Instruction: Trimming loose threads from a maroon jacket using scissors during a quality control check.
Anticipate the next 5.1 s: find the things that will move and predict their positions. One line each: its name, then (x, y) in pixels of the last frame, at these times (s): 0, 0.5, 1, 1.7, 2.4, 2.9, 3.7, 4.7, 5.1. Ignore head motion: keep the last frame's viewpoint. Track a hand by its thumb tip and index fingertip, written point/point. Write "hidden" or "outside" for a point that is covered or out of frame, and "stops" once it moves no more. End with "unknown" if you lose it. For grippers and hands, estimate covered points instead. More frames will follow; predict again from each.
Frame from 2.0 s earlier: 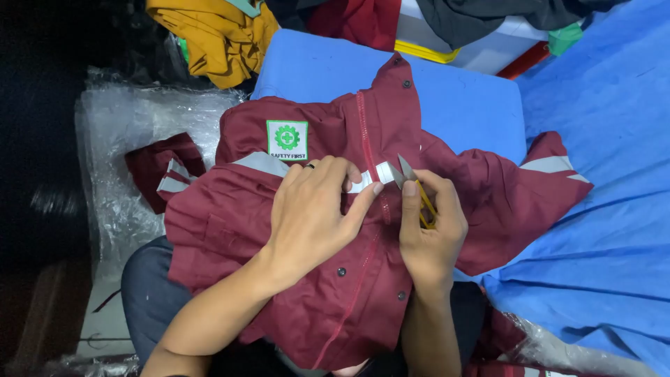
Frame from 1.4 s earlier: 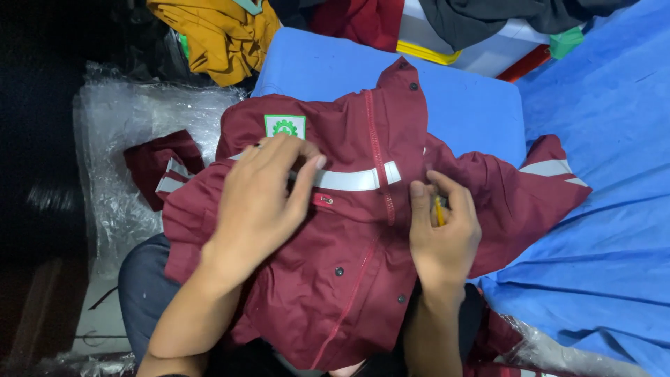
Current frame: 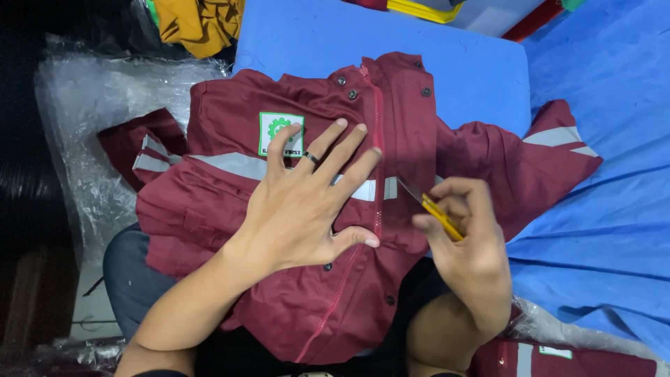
maroon jacket with reflective stripes: (356, 215) (355, 213) (355, 211) (354, 210) (353, 199) (350, 194) (351, 209) (383, 209) (386, 210)
yellow thread snips: (433, 210) (416, 205) (416, 200) (430, 191) (429, 178) (416, 173) (416, 198) stops
left hand: (384, 243)/(374, 150) (387, 242)/(388, 151) (388, 241)/(379, 147) (380, 238)/(374, 145) (332, 133)/(341, 147) (277, 317)/(307, 318) (342, 169)/(343, 178) (342, 206)/(351, 231) (376, 212)/(360, 217)
right hand: (416, 216)/(438, 196) (407, 211)/(411, 187) (403, 204)/(408, 187) (425, 199)/(427, 172) (417, 180)/(424, 160) (402, 177)/(410, 156) (393, 190)/(393, 175) stops

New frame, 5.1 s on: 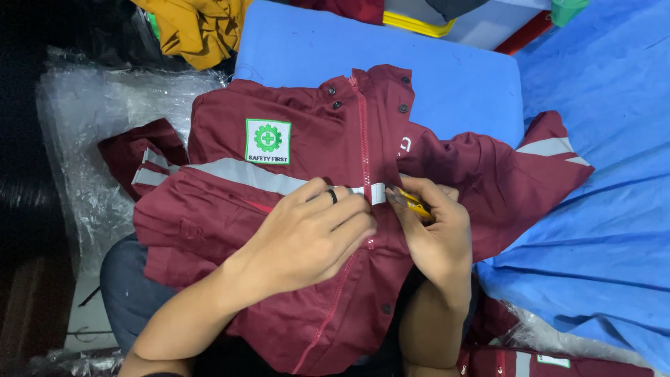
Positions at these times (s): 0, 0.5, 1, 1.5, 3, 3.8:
maroon jacket with reflective stripes: (383, 220) (356, 215) (357, 223) (356, 224) (349, 211) (354, 236)
yellow thread snips: (411, 202) (411, 201) (426, 214) (422, 222) (435, 201) (406, 288)
left hand: (373, 223)/(358, 227) (337, 274)/(326, 276) (382, 247)/(386, 174) (381, 247)/(387, 174) (320, 373)/(298, 346) (359, 214)/(339, 189)
right hand: (394, 197)/(392, 185) (392, 198)/(396, 183) (412, 224)/(410, 200) (413, 231)/(406, 208) (406, 188)/(412, 177) (383, 279)/(424, 276)

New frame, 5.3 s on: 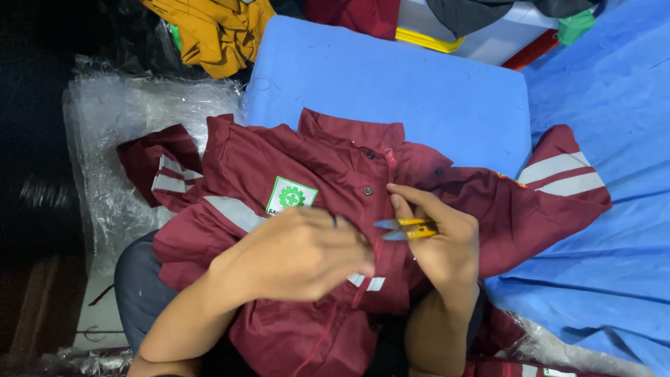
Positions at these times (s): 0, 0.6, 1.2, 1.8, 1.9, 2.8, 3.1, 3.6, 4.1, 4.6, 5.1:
maroon jacket with reflective stripes: (382, 251) (359, 239) (359, 233) (358, 235) (357, 236) (356, 237) (356, 234) (356, 233) (355, 231) (351, 228) (367, 257)
yellow thread snips: (409, 228) (425, 218) (423, 218) (425, 222) (424, 222) (438, 221) (436, 225) (441, 256) (432, 242) (426, 238) (454, 236)
left hand: (368, 265)/(359, 270) (355, 183)/(348, 192) (348, 167)/(369, 123) (342, 169)/(364, 167) (356, 180)/(376, 162) (362, 191)/(338, 186) (348, 170)/(341, 150) (356, 181)/(350, 138) (335, 157)/(328, 132) (298, 156)/(298, 156) (371, 236)/(381, 221)
right hand: (394, 202)/(392, 187) (403, 197)/(400, 182) (402, 195)/(399, 182) (402, 197)/(397, 182) (400, 197)/(397, 182) (412, 191)/(401, 184) (410, 200)/(405, 174) (399, 224)/(387, 194) (404, 216)/(409, 218) (392, 213)/(427, 239) (409, 210)/(408, 218)

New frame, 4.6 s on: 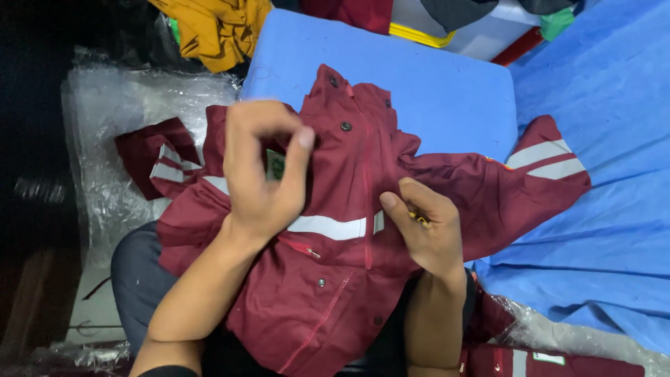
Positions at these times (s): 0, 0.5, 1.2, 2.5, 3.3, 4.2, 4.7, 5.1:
maroon jacket with reflective stripes: (348, 209) (363, 235) (363, 238) (365, 202) (379, 221) (368, 229) (368, 234) (366, 239)
yellow thread snips: (419, 218) (445, 215) (443, 222) (443, 214) (445, 203) (448, 199) stops
left hand: (300, 130)/(299, 131) (367, 212)/(377, 199) (361, 197)/(355, 201) (349, 227)/(374, 225) (352, 218)/(352, 233) (360, 204)/(367, 207) (373, 207)/(356, 206) (370, 219)/(383, 198)
right hand: (386, 195)/(419, 219) (402, 192)/(401, 201) (398, 199)/(400, 203) (401, 191)/(401, 200) (405, 185)/(403, 193) (407, 183)/(406, 191) (405, 181)/(403, 189) (412, 177)/(415, 173)

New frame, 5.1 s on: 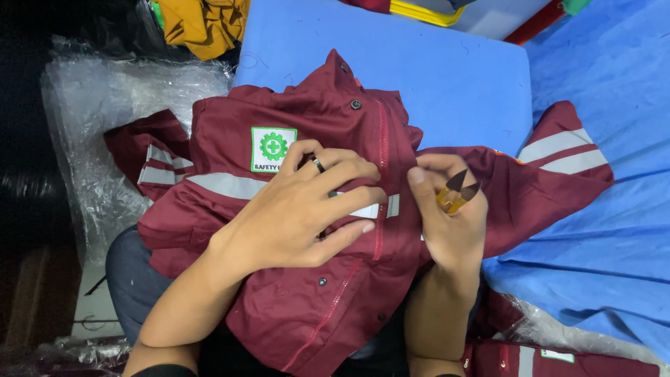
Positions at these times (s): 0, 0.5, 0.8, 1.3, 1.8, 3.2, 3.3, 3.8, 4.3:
maroon jacket with reflective stripes: (364, 241) (357, 224) (357, 223) (355, 223) (354, 223) (354, 235) stops
yellow thread snips: (454, 195) (413, 215) (414, 213) (409, 209) (410, 208) (411, 203) stops
left hand: (367, 222)/(380, 198) (375, 242)/(386, 182) (375, 241)/(384, 180) (375, 241)/(385, 180) (375, 240)/(385, 179) (354, 212)/(385, 179) stops
right hand: (414, 171)/(418, 167) (402, 233)/(401, 192) (408, 227)/(405, 192) (408, 223)/(400, 192) (408, 223)/(401, 192) (398, 209)/(392, 195) (402, 207)/(392, 195) (399, 207)/(389, 197) (404, 203)/(388, 197)

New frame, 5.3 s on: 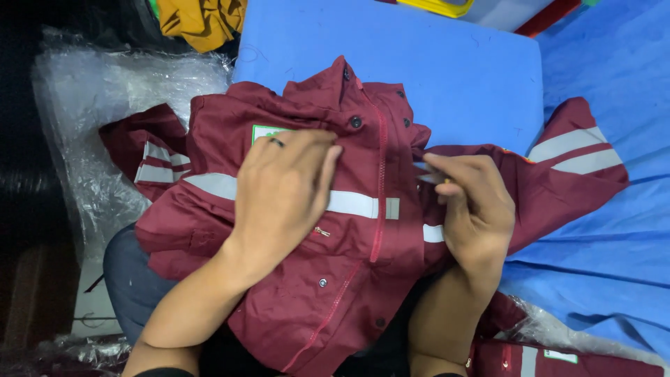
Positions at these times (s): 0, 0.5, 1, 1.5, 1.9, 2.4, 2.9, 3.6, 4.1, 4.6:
maroon jacket with reflective stripes: (356, 222) (354, 217) (352, 219) (346, 216) (349, 218) (348, 224) (354, 214) (354, 220) (349, 215) (343, 212)
yellow thread snips: (433, 175) (456, 162) (459, 197) (446, 189) (457, 192) (483, 212) (400, 169) (414, 180) (423, 145) (394, 198)
left hand: (335, 149)/(332, 147) (315, 158)/(324, 144) (348, 146)/(295, 73) (330, 141)/(320, 101) (346, 162)/(307, 140) (350, 151)/(356, 146) (339, 142)/(365, 107) (360, 145)/(373, 128) (355, 129)/(366, 126) (360, 116)/(359, 138)
right hand: (448, 183)/(434, 158) (473, 163)/(442, 150) (421, 166)/(437, 143) (408, 159)/(412, 141) (422, 157)/(421, 141) (414, 137)/(393, 121) (364, 133)/(377, 66) (376, 132)/(373, 118) (373, 109)/(365, 110) (366, 126)/(359, 130)

